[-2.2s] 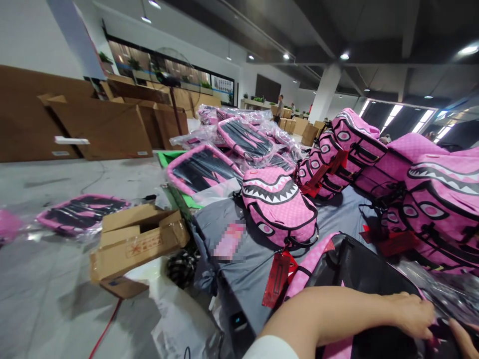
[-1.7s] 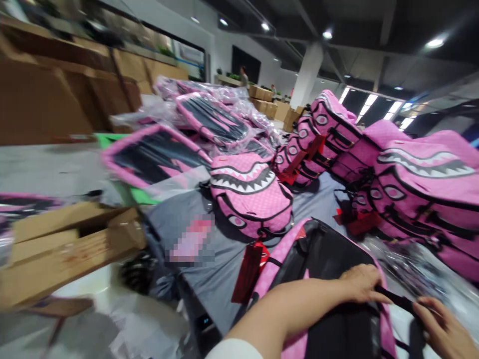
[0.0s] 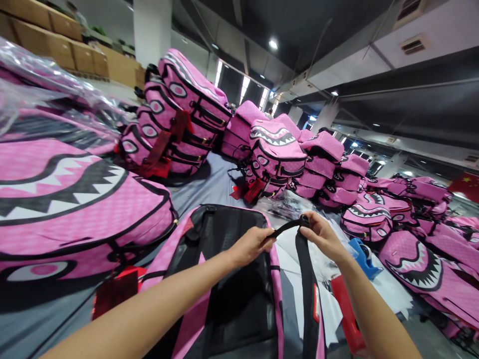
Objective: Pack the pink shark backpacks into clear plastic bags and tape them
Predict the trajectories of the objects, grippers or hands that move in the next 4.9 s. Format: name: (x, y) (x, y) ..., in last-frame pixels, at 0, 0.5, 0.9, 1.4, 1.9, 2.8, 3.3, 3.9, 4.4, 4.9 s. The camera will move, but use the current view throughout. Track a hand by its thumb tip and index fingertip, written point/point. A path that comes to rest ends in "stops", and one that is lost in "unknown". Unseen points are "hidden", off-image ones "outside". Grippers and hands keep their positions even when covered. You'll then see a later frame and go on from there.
pink shark backpack: (221, 284) (222, 281) (223, 257) (220, 250) (222, 252) (222, 279) (220, 275) (218, 285) (224, 282) (217, 284)
left hand: (283, 241)/(276, 249) (240, 295)/(228, 316) (223, 216)/(208, 209) (222, 233)/(218, 216) (226, 232)/(222, 224) (236, 252)/(231, 231) (240, 246)/(241, 230) (235, 302)/(224, 313) (223, 289)/(226, 284) (222, 280)/(227, 257)
right hand: (301, 224)/(301, 219) (241, 218)/(244, 208) (242, 223)/(244, 210) (244, 235)/(246, 222) unknown

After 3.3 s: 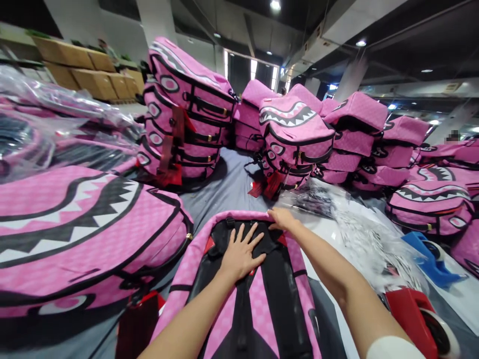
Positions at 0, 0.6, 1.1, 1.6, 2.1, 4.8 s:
pink shark backpack: (243, 291) (236, 317) (243, 312) (240, 307) (242, 327) outside
left hand: (263, 253)/(263, 233) (258, 356)/outside (246, 318)/(250, 308) (246, 299)/(249, 271) (249, 308)/(246, 270) (222, 339)/(220, 303)
right hand: (271, 227)/(265, 218) (241, 303)/(237, 278) outside outside (254, 255)/(251, 241) unknown

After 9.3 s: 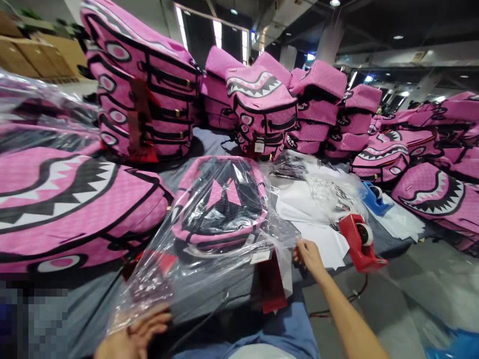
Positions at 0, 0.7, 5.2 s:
left hand: (140, 302)/(151, 304) (261, 264)/(253, 273) unknown
right hand: (295, 235)/(295, 247) (279, 276)/(278, 267) unknown

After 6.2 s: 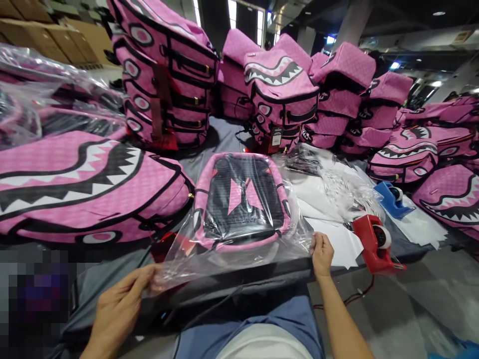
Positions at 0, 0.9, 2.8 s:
left hand: (154, 271)/(158, 272) (244, 241)/(241, 247) (245, 240)/(239, 248)
right hand: (318, 234)/(312, 238) (319, 232)/(312, 237) (330, 253)/(328, 263)

